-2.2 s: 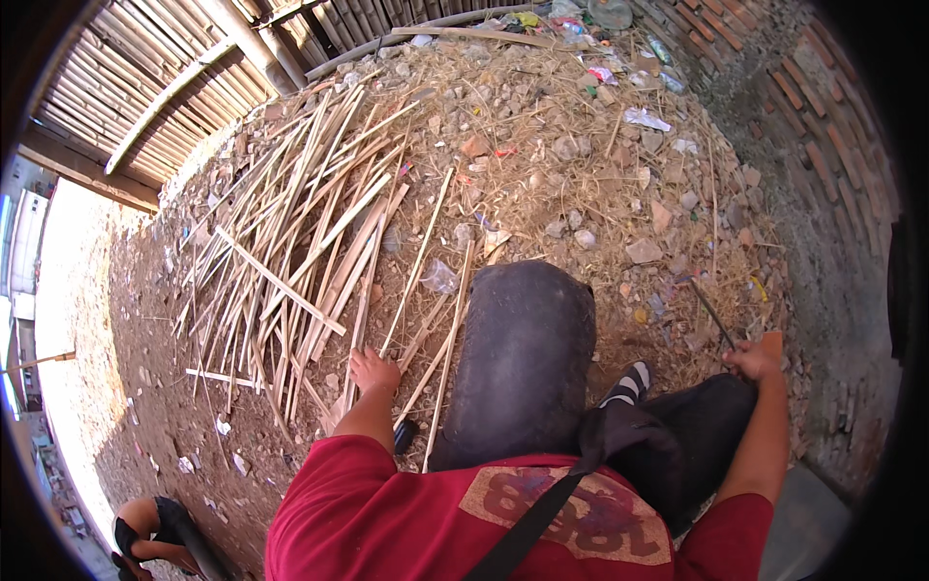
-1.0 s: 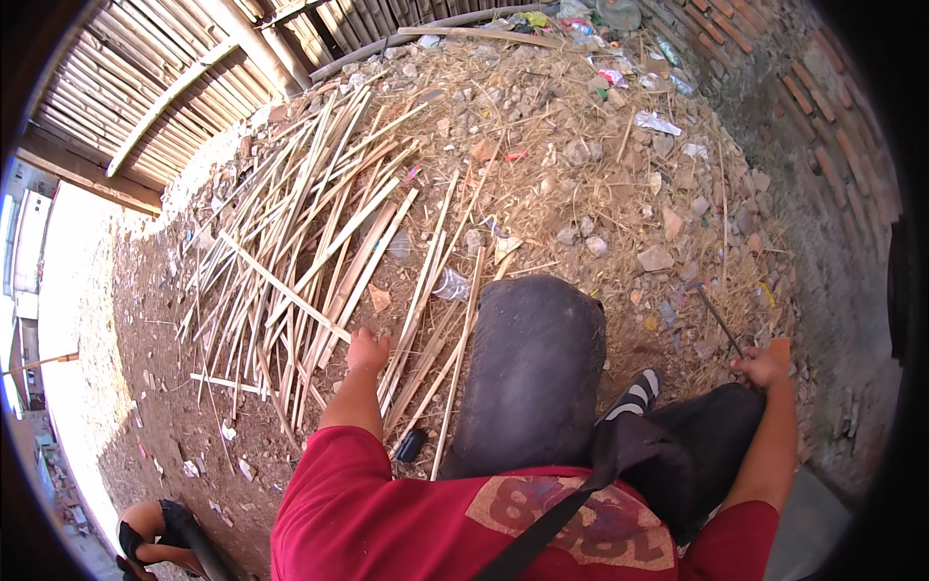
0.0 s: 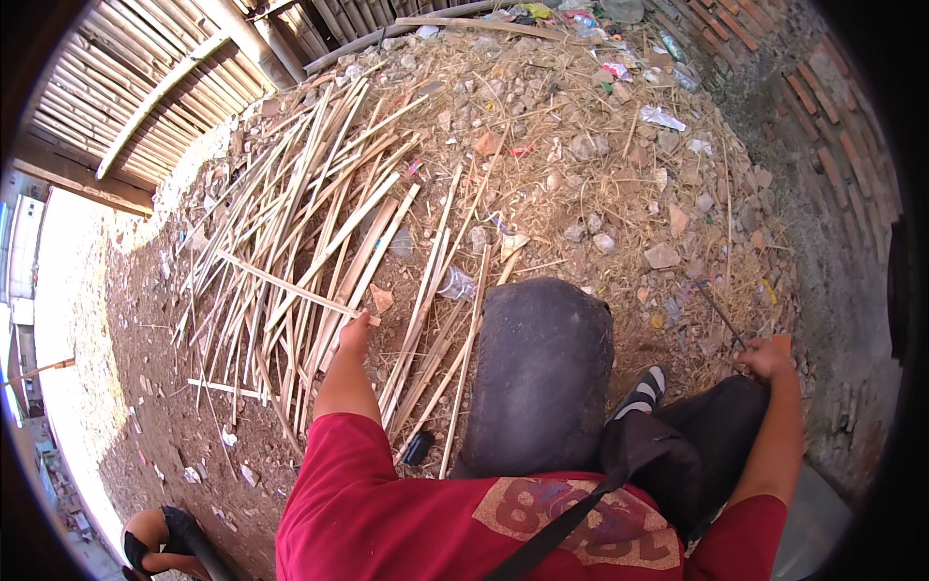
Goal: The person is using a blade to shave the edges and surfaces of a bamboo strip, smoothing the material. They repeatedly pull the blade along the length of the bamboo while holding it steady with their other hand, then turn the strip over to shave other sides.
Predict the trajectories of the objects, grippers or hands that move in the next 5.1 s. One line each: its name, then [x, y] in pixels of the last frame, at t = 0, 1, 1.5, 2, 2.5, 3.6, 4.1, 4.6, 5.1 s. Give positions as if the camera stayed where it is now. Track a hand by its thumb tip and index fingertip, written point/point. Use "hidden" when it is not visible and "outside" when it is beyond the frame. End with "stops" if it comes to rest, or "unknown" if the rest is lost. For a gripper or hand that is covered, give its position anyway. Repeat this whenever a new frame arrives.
machete with dark blade: [723, 318] [723, 315] [721, 314] [727, 326] [740, 269] [812, 243] [768, 231] [685, 266] [722, 235]
wide flat bamboo strip: [372, 264] [375, 262] [388, 269] [382, 277] [375, 268] [203, 80] [641, 120] [693, 236] [683, 239]
pale narrow bamboo strip: [296, 290] [309, 257] stops
left hand: [366, 310]/[369, 318] [366, 324]/[347, 322] [372, 344]/[358, 337] [370, 347]/[360, 348] [362, 366]/[345, 370] [316, 343]/[317, 317] [580, 316]/[541, 324] [628, 352]/[598, 350] [612, 347]/[580, 342]
right hand: [735, 359]/[742, 357] [736, 356]/[744, 356] [735, 356]/[742, 354] [730, 358]/[738, 346] [750, 337]/[752, 317] [783, 300]/[782, 288] [764, 305]/[769, 295] [719, 325]/[725, 312] [739, 303]/[742, 292]

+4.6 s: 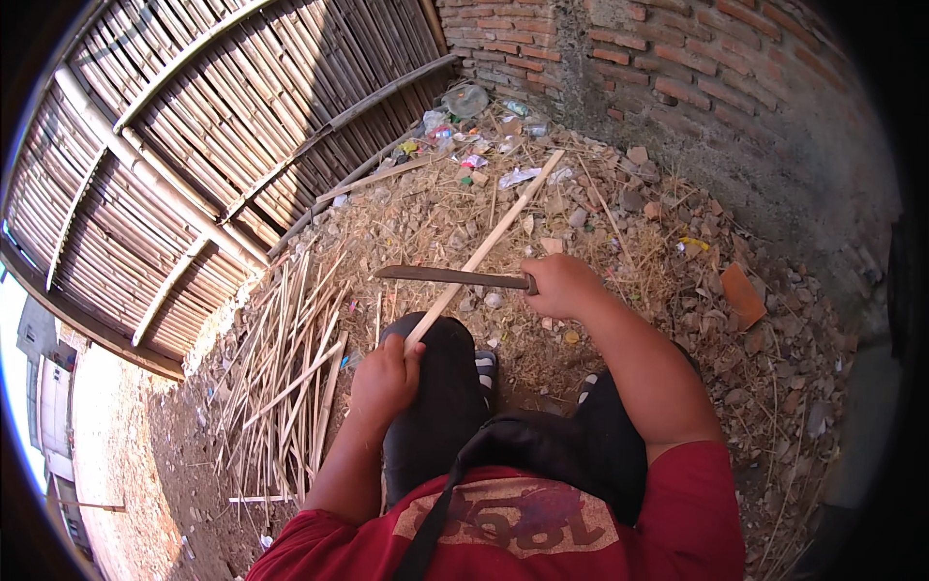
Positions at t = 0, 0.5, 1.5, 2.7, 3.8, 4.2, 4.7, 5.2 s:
machete with dark blade: [457, 276] [490, 237] [533, 206] [501, 245] [479, 271] [503, 236] stops
wide flat bamboo strip: [480, 253] [480, 259] [481, 263] [482, 268] [488, 272] [480, 260] [479, 259] [485, 264]
left hand: [419, 347]/[400, 354] [413, 350]/[394, 355] [410, 352]/[391, 356] [409, 353]/[389, 357] [411, 352]/[390, 357] [409, 349]/[391, 357] [409, 348]/[390, 354] [420, 373]/[407, 381]
right hand: [530, 299]/[534, 286] [548, 272]/[554, 262] [574, 258]/[579, 242] [557, 287]/[558, 269] [545, 295]/[551, 279] [559, 275]/[564, 264] [562, 271]/[566, 262] [567, 264]/[568, 249]

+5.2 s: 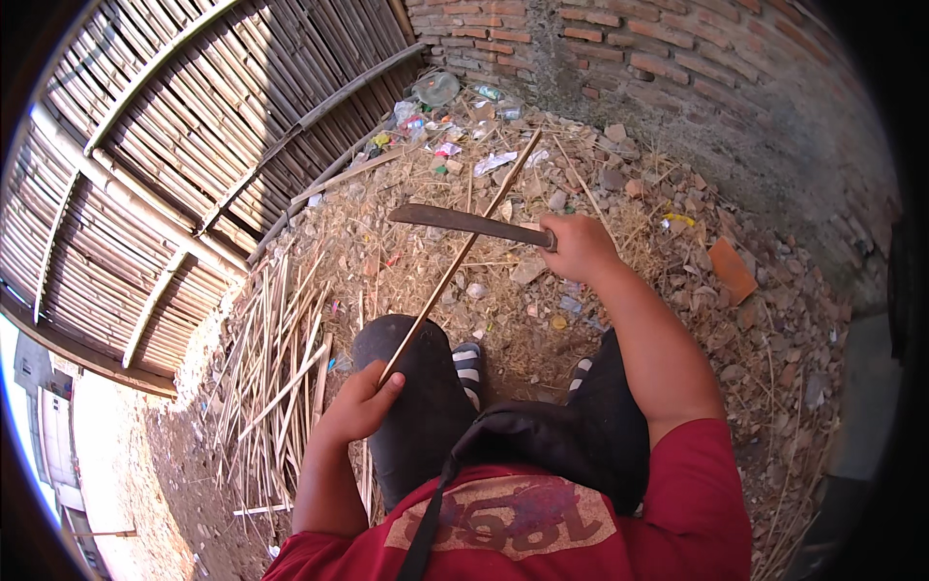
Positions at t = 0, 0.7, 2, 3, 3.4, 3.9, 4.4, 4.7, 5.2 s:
machete with dark blade: [475, 224] [442, 291] [438, 292] [429, 304] [433, 300] [437, 317] [439, 285] [436, 280] [451, 273]
wide flat bamboo strip: [459, 259] [467, 268] [467, 267] [469, 275] [474, 279] [474, 278] [475, 274] [473, 273] [480, 276]
left hand: [401, 378]/[389, 387] [441, 392]/[419, 397] [452, 392]/[422, 391] stops
right hand: [546, 252]/[545, 236] [525, 284]/[524, 270] [523, 291]/[519, 278] [511, 302]/[513, 289] [504, 308]/[516, 294] [511, 309]/[518, 294] [515, 289]/[520, 279] [513, 294]/[521, 283] [526, 289]/[536, 277]

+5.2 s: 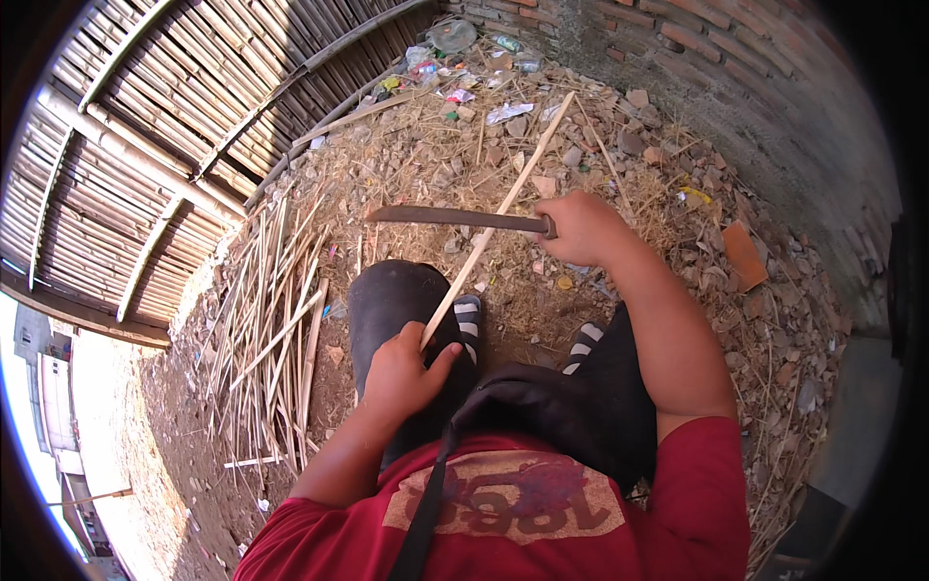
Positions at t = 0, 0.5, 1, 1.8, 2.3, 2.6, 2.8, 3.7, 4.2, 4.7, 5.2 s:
machete with dark blade: [462, 218] [470, 211] [471, 219] [548, 121] [565, 113] [490, 199] [549, 124] [503, 190] [510, 178] [507, 180] [514, 174]
wide flat bamboo strip: [493, 224] [493, 220] [500, 227] [489, 220] [491, 224] [502, 233] [496, 228] [508, 242] [508, 234] stops
left hand: [456, 350]/[425, 348] [449, 352]/[421, 349] [443, 359]/[416, 354] [438, 368]/[413, 352] [440, 362]/[414, 352] [442, 363]/[418, 355] [441, 361]/[416, 353] [437, 367]/[412, 362] stops
right hand: [541, 242]/[553, 231] [548, 240]/[553, 223] [561, 233]/[566, 223] [590, 186]/[602, 176] [596, 183]/[607, 171] [570, 221]/[575, 199] [582, 200]/[592, 181] [581, 221]/[587, 203] [587, 221]/[587, 200] [582, 213]/[584, 200] [579, 210]/[589, 202]

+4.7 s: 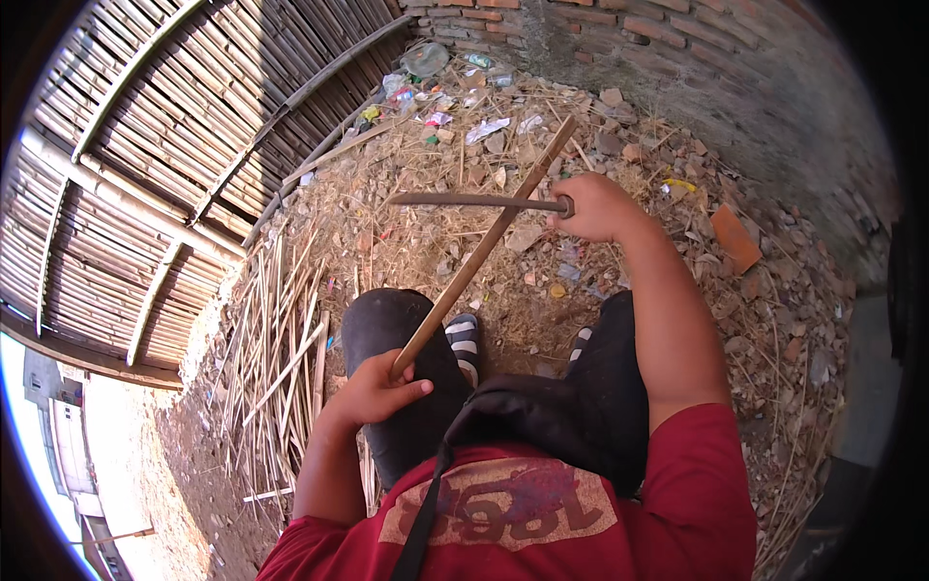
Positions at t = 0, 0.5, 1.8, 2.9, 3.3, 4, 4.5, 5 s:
machete with dark blade: [480, 199] [487, 192] [484, 185] [471, 254] [479, 180] [458, 243] [470, 210] [464, 209]
wide flat bamboo strip: [482, 250] [481, 250] [478, 247] [475, 254] [442, 255] [433, 280] [435, 280] [444, 285]
left hand: [429, 389]/[406, 381] [430, 383]/[406, 380] [429, 376]/[406, 375] [426, 381]/[402, 378] [405, 396]/[383, 392] [393, 418]/[372, 417] stops
right hand: [557, 221]/[558, 208] [554, 218]/[564, 209] [560, 211]/[560, 197] [549, 220]/[552, 206] [553, 211]/[555, 194] [534, 223]/[535, 209] [548, 221]/[547, 203] [542, 218]/[546, 202]

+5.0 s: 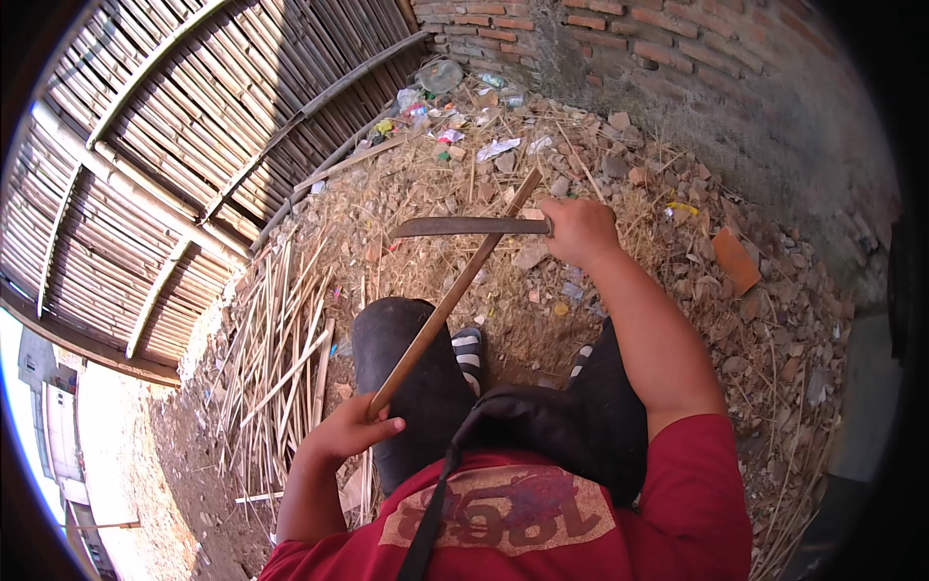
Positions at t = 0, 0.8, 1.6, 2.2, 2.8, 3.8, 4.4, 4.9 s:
machete with dark blade: [473, 225] [471, 202] [477, 202] [459, 240] [481, 196] [442, 273] [476, 212] [592, 183]
wide flat bamboo strip: [451, 298] [422, 308] [423, 313] [423, 314] [407, 308] [420, 309] stops
left hand: [403, 429]/[380, 424] [387, 442]/[367, 438] [394, 447]/[374, 443] [388, 446]/[369, 442] [377, 446]/[358, 445] [399, 435]/[377, 430] [399, 442]/[376, 435] [384, 459]/[359, 452]
right hand: [548, 236]/[552, 221] [547, 229]/[548, 213] [549, 224]/[546, 213] [533, 240]/[531, 226] [545, 235]/[550, 222] [517, 256]/[519, 242] [538, 245]/[547, 235] [610, 214]/[622, 207]

